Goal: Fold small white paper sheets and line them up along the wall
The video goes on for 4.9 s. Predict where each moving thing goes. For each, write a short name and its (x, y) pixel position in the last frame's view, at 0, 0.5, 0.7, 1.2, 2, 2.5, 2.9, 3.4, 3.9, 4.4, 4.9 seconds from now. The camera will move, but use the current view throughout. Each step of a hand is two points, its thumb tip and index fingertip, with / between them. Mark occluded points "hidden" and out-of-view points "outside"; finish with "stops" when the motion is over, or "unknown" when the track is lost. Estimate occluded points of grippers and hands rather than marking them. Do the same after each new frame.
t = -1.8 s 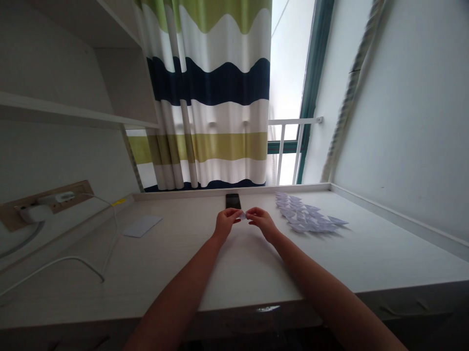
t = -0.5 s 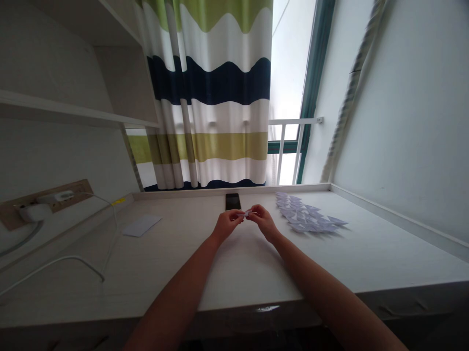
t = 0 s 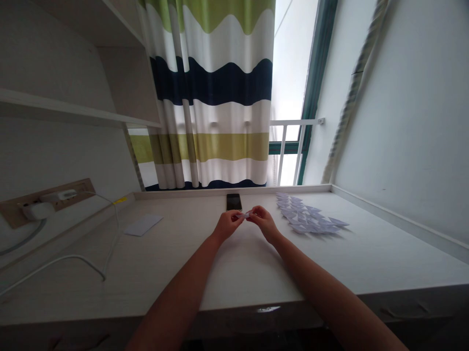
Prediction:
left hand: (245, 219)/(246, 218) (245, 213)/(243, 210) (245, 213)/(240, 208) (247, 216)/(240, 208) (244, 215)/(240, 210) (240, 211)/(241, 209) (240, 210)/(239, 210) (245, 215)/(245, 211) stops
right hand: (249, 214)/(253, 213) (251, 211)/(254, 211) (252, 210)/(255, 210) (247, 215)/(247, 213) (251, 211)/(247, 212) (252, 210)/(248, 210) (248, 216)/(245, 212) (244, 221)/(246, 220) stops

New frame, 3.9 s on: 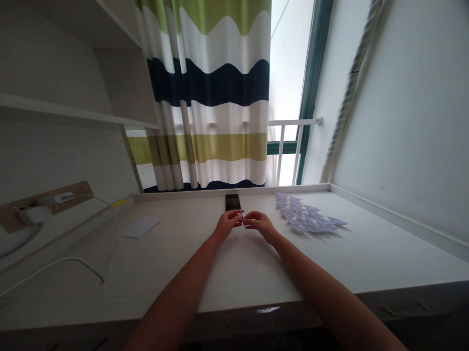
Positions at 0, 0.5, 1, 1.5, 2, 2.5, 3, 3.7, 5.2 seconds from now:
folded white paper boat: (243, 219) (243, 221) (243, 221) (245, 223) (246, 223) (245, 222) (244, 221) (244, 220) (293, 186)
left hand: (243, 216)/(244, 212) (244, 216)/(243, 213) (245, 217)/(243, 213) (245, 217)/(243, 215) (245, 219)/(244, 216) (243, 220)/(244, 216) (244, 221)/(245, 216) (244, 220)/(245, 215) (289, 183)/(288, 184)
right hand: (243, 220)/(246, 220) (243, 222)/(245, 218) (243, 222)/(247, 220) (244, 222)/(247, 219) (245, 222)/(248, 220) (247, 220)/(249, 220) (247, 219)/(250, 218) (247, 219)/(249, 218) (297, 184)/(299, 185)

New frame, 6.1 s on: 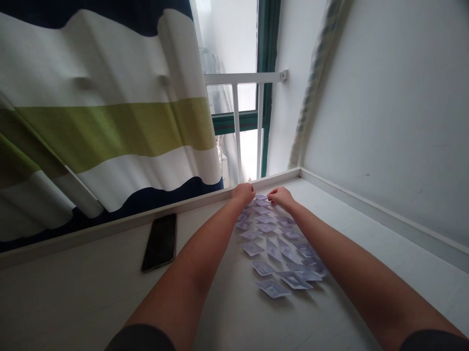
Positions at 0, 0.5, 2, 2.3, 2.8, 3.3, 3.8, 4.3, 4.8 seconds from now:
left hand: (253, 192)/(254, 194) (237, 185)/(238, 187) outside outside outside outside outside outside/(48, 337) outside
right hand: (267, 199)/(266, 199) (268, 197)/(266, 197) outside outside outside outside outside (72, 350)/(101, 320) outside

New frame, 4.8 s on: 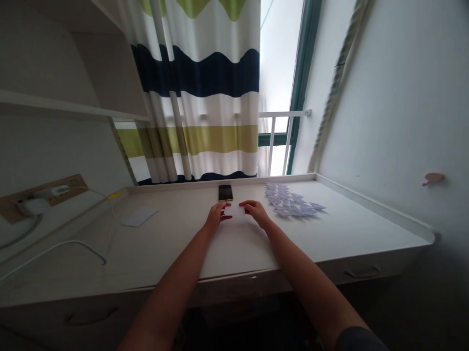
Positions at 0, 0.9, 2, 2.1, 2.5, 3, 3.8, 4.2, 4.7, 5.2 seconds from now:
left hand: (227, 203)/(230, 205) (233, 210)/(232, 211) (233, 211)/(231, 213) (232, 212)/(231, 213) (232, 211)/(231, 213) (231, 210)/(230, 211) (233, 214)/(231, 215) (233, 214)/(231, 216) (233, 215)/(231, 216) (232, 212)/(231, 212)
right hand: (243, 206)/(240, 206) (236, 210)/(238, 209) (238, 210)/(241, 211) (238, 210)/(240, 211) (238, 212)/(240, 213) (237, 215)/(240, 215) (240, 210)/(241, 210) (240, 208)/(242, 208) (241, 207)/(242, 208) (238, 210)/(240, 208)

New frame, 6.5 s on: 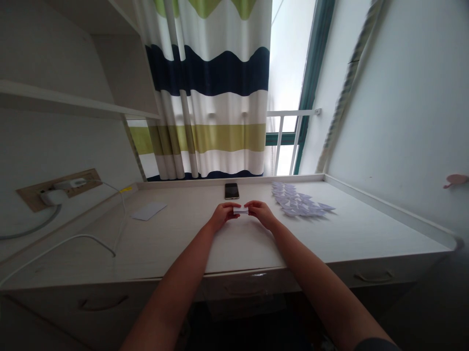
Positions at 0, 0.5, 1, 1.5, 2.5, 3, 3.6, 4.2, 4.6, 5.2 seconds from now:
left hand: (236, 209)/(240, 207) (241, 210)/(240, 207) (241, 211)/(239, 203) (243, 210)/(241, 210) (245, 211)/(241, 214) (245, 211)/(243, 214) (245, 211)/(244, 215) (244, 212)/(245, 216) (240, 207)/(241, 208) (243, 210)/(240, 209)

